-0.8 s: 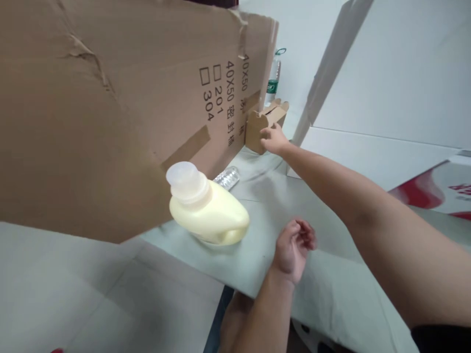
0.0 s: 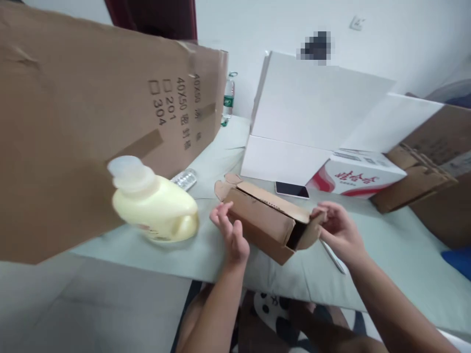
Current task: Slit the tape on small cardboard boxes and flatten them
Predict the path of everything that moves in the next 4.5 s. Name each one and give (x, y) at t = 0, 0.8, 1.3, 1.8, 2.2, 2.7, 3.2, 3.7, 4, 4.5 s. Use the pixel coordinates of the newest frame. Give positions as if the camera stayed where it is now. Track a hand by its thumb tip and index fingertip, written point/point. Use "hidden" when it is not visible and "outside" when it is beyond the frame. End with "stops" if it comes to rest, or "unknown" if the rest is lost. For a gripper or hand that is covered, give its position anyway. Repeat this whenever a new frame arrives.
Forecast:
small brown cardboard box: (266, 220) (296, 235) (294, 228) (288, 227) (292, 229) (284, 203) (309, 218) stops
white utility knife: (333, 257) (333, 257) (333, 257) (333, 257) (333, 257) (333, 257) (333, 257) (333, 257) (328, 240) (387, 256)
left hand: (235, 217)/(232, 202) (257, 199)/(259, 191) (258, 208)/(257, 215) (266, 209)/(255, 192) (270, 212)/(274, 204) unknown
right hand: (312, 222)/(317, 212) (354, 278)/(353, 280) (337, 245)/(342, 228) (324, 242)/(319, 228) (331, 245)/(326, 226) (324, 267)/(310, 234) (342, 254)/(345, 240) (332, 258)/(324, 239) (337, 243)/(335, 234) (393, 251)/(380, 235)

